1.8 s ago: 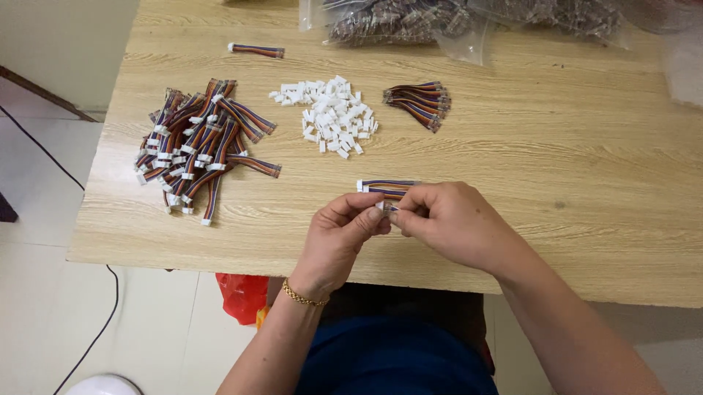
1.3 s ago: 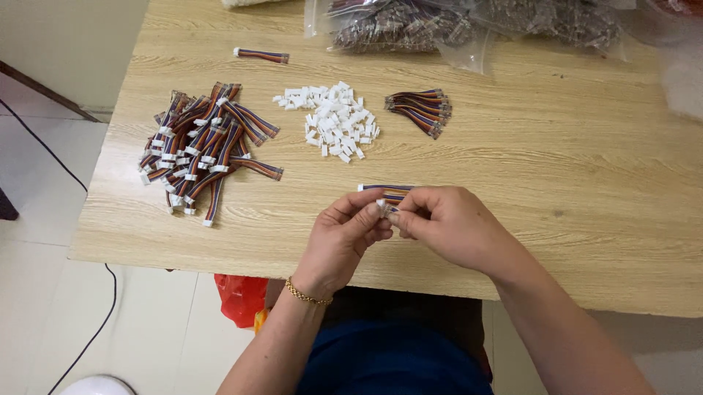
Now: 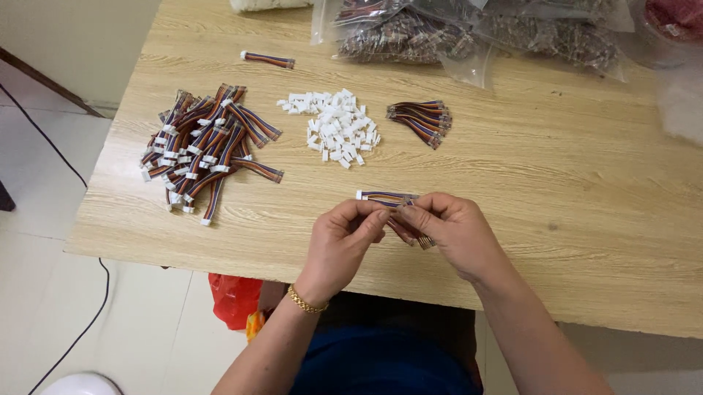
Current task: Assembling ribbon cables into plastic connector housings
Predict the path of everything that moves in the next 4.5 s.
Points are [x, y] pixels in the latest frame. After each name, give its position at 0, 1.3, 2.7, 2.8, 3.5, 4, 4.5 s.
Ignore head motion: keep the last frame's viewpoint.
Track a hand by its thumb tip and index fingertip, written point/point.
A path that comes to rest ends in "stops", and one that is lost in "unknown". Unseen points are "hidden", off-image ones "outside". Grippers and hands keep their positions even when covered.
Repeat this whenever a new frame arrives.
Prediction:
multicolored ribbon cable: [411, 228] hidden [393, 229] stops
right hand: [400, 208]/[401, 216] [390, 223]/[390, 230] [395, 231]/[395, 240] [397, 230]/[396, 240] [395, 228]/[395, 238] [398, 229]/[397, 238] [401, 229]/[400, 239]

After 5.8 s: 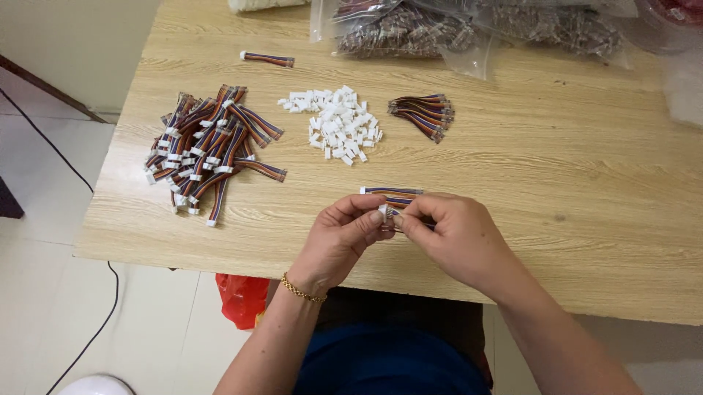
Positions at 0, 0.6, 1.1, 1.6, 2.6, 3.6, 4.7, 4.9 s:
white plastic connector housing: [383, 213] [383, 214] [381, 210] [385, 207] [391, 219] [395, 226] [395, 213] [393, 214]
multicolored ribbon cable: [400, 216] [400, 216] [397, 215] [401, 209] [405, 228] [413, 238] [409, 221] [407, 221]
left hand: [381, 214]/[384, 200] [380, 215]/[383, 201] [375, 213]/[382, 197] [383, 209]/[386, 196] [389, 222]/[395, 204] [393, 229]/[397, 213] [396, 217]/[401, 199] [396, 216]/[400, 199]
right hand: [401, 220]/[405, 228] [405, 223]/[406, 233] [400, 218]/[404, 226] [403, 214]/[406, 224] [402, 232]/[410, 244] [417, 243]/[421, 254] [410, 223]/[411, 235] [409, 221]/[411, 234]

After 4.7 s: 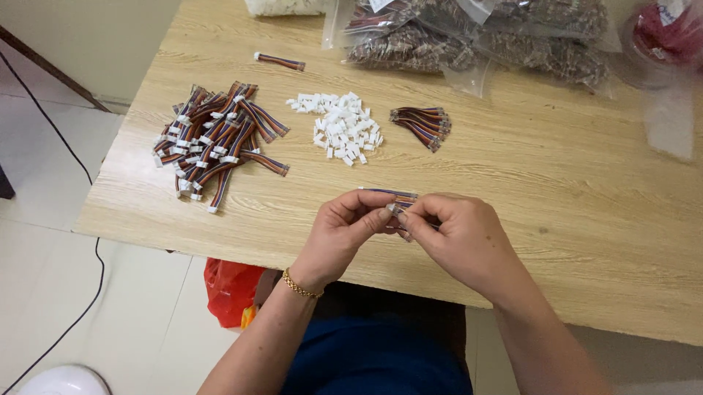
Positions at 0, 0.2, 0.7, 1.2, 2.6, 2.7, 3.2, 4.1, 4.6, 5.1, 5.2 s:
white plastic connector housing: [391, 208] [389, 209] [389, 213] [395, 216] [387, 216] [389, 219] [386, 220] [385, 220] [385, 220] [376, 196] [374, 192]
multicolored ribbon cable: [404, 215] [402, 215] [400, 218] [403, 219] [394, 223] [396, 225] [391, 227] [394, 226] [391, 226] [396, 211] [392, 204]
left hand: [392, 211]/[397, 196] [392, 210]/[397, 196] [390, 215]/[394, 201] [394, 219]/[398, 205] [386, 219]/[389, 206] [391, 222]/[394, 212] [383, 220]/[387, 214] [389, 225]/[391, 214] [383, 221]/[387, 211] [390, 207]/[392, 198] [379, 193]/[381, 184]
right hand: [405, 217]/[405, 228] [404, 215]/[405, 227] [402, 221]/[406, 228] [404, 226]/[400, 233] [391, 227]/[394, 238] [392, 228]/[396, 238] [393, 228]/[392, 237] [395, 225]/[391, 226] [394, 228]/[389, 233] [396, 215]/[393, 224] [401, 208]/[396, 215]

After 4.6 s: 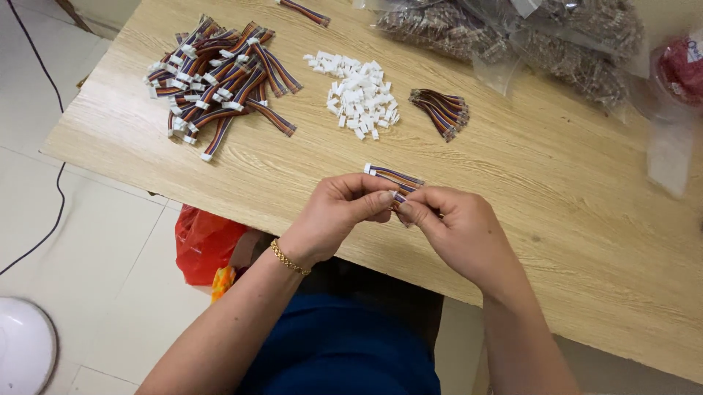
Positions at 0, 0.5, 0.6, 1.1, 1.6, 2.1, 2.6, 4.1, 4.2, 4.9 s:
white plastic connector housing: [393, 196] [388, 170] [387, 165] [382, 141] [389, 138] [390, 141] [399, 143] [399, 190] [398, 194] [394, 194]
multicolored ribbon cable: [402, 203] [407, 188] [402, 181] [401, 167] [405, 165] [406, 168] [415, 170] [407, 200] stops
left hand: [393, 197]/[397, 187] [400, 184]/[402, 176] [390, 168]/[392, 160] [409, 181]/[406, 179] [416, 186]/[412, 183] [417, 188]/[413, 191] [388, 159]/[388, 167] [396, 181]/[398, 175] [398, 185]/[402, 179] [390, 185]/[399, 181]
right hand: [405, 205]/[398, 210] [407, 193]/[401, 202] [413, 186]/[406, 193] [419, 189]/[415, 189] [421, 191]/[417, 191] [423, 195]/[419, 193] [429, 198]/[426, 193] [401, 214]/[401, 211] [401, 217]/[401, 216] [407, 215]/[407, 219]

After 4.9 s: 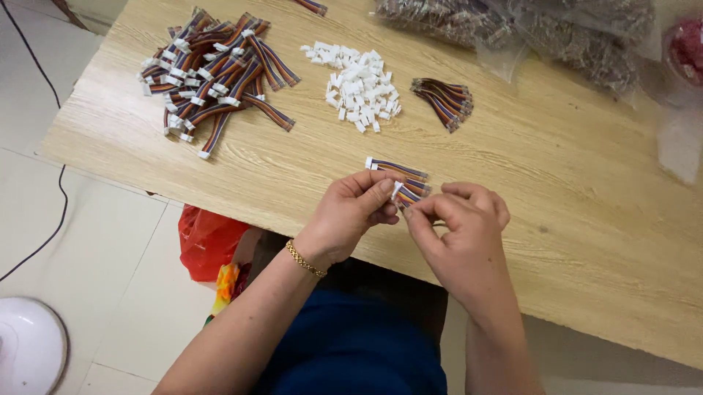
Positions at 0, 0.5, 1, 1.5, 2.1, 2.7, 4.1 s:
right hand: [411, 214]/[411, 218] [413, 210]/[414, 217] [417, 212]/[417, 220] [415, 210]/[414, 220] [411, 211]/[412, 220] [415, 207]/[415, 217] [412, 197]/[411, 205]

